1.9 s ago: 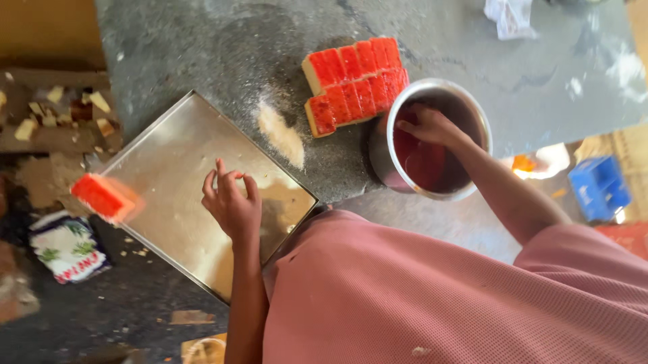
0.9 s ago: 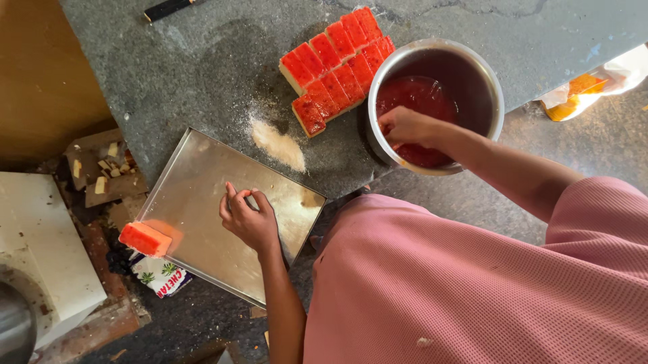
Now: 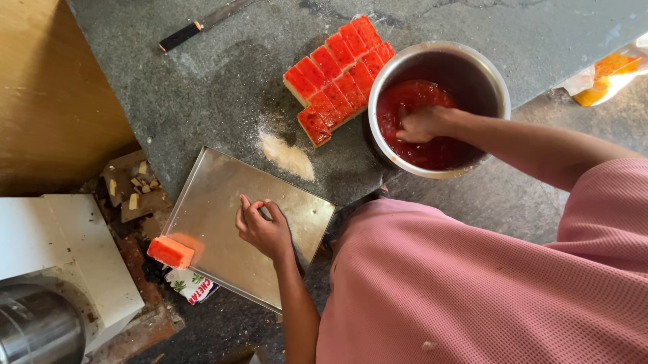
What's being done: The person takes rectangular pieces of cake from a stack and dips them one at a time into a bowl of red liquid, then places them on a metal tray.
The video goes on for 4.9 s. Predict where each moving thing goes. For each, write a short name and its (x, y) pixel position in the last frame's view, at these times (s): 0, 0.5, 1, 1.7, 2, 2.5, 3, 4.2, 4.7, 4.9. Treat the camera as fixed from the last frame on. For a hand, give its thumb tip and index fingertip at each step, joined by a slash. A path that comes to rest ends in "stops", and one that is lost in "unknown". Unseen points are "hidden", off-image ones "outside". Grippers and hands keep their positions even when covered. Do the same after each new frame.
right hand: (398, 132)/(408, 122) (390, 140)/(384, 143) (383, 117)/(383, 115) (405, 159)/(395, 159) (410, 119)/(395, 124) (386, 113)/(386, 92) (396, 153)/(392, 156) (409, 100)/(410, 94) (343, 85)/(351, 83) (286, 83)/(288, 67)

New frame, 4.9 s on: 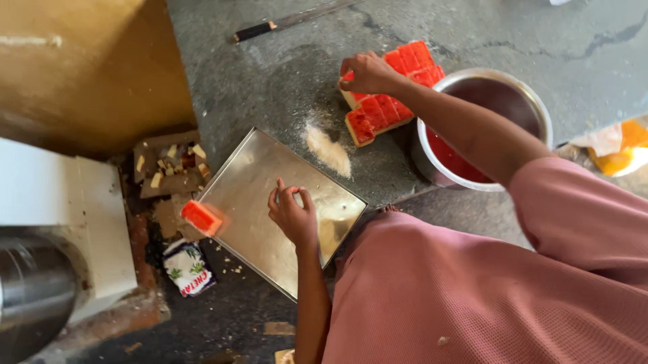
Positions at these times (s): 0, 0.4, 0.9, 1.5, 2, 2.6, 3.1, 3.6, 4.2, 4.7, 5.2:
red-topped rectangular cake piece: (350, 90) (356, 92) (345, 93) (330, 107) (406, 80) (484, 123) (443, 126) (444, 137) (445, 137) (446, 137) (491, 105)
left hand: (301, 190)/(297, 193) (301, 191)/(296, 193) (301, 192)/(296, 191) (299, 191)/(294, 193) (297, 192)/(291, 193) (297, 192)/(281, 183) (299, 192)/(293, 194) stops
right hand: (343, 87)/(347, 75) (350, 95)/(344, 74) (354, 109)/(341, 75) (323, 108)/(308, 86) (416, 77)/(409, 69) (483, 131)/(492, 110) (450, 144)/(450, 106) (441, 134)/(435, 131) (459, 152)/(461, 149) (447, 152)/(445, 126) (498, 99)/(493, 82)

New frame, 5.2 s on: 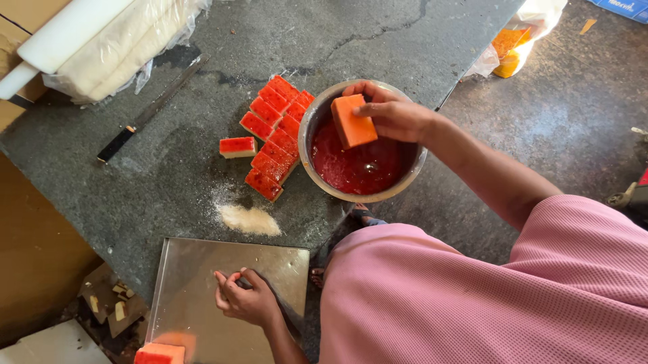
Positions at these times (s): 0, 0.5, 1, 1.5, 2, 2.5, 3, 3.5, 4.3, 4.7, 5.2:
red-topped rectangular cake piece: (353, 120) (352, 144) (363, 140) (363, 176) (335, 154) (356, 133) (358, 140) (363, 121) (359, 136) (364, 125) (357, 135)
right hand: (354, 115)/(344, 97) (357, 163)/(334, 134) (377, 151)/(339, 130) (375, 178)/(348, 175) (347, 161)/(328, 134) (351, 132)/(338, 120) (352, 140)/(343, 129) (361, 118)/(354, 101) (359, 146)/(350, 118) (363, 127)/(358, 103) (356, 136)/(345, 112)

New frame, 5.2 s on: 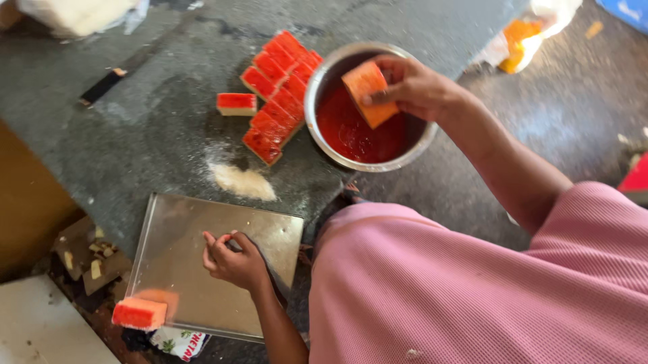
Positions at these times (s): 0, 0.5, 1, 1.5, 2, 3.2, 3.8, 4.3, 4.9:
red-topped rectangular cake piece: (371, 94) (363, 99) (258, 131) (217, 166) (221, 172) (168, 234) (142, 290) stops
right hand: (368, 96)/(357, 71) (365, 86)/(349, 77) (274, 128)/(249, 88) (234, 168)/(210, 134) (236, 167)/(207, 129) (193, 226)/(147, 203) (181, 181)/(169, 166) outside (218, 79)/(219, 56)

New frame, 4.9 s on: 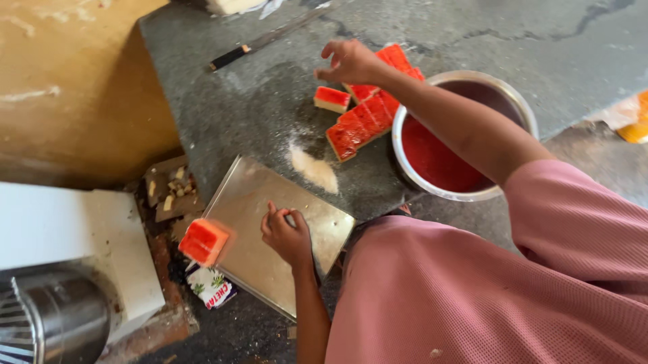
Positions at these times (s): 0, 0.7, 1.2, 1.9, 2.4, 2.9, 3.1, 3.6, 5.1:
red-topped rectangular cake piece: (331, 99) (407, 75) (435, 128) (435, 149) (440, 142) (464, 123) (464, 115) (481, 104) (309, 148)
right hand: (325, 77)/(332, 57) (417, 83)/(407, 57) (441, 142)/(439, 118) (436, 162)/(430, 138) (452, 156)/(435, 135) (468, 125)/(463, 104) (467, 117)/(464, 94) (479, 121)/(471, 90) (320, 149)/(303, 122)

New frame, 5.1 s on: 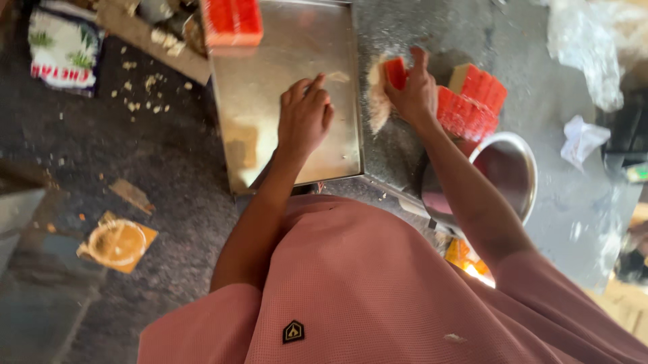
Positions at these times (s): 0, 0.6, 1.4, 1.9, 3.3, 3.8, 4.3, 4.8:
red-topped rectangular cake piece: (395, 75) (405, 60) (289, 21) (266, 18) stops
red-topped rectangular cake piece: (466, 81) (466, 81) (466, 81) (466, 81) (498, 141) (463, 168) (425, 172) (464, 188)
right hand: (390, 85)/(414, 51) (414, 73)/(414, 23) (284, 54)/outside (332, 53)/(332, 33) (522, 146)/(519, 125) (462, 174)/(486, 164) (433, 170)/(433, 164) (449, 192)/(453, 183)

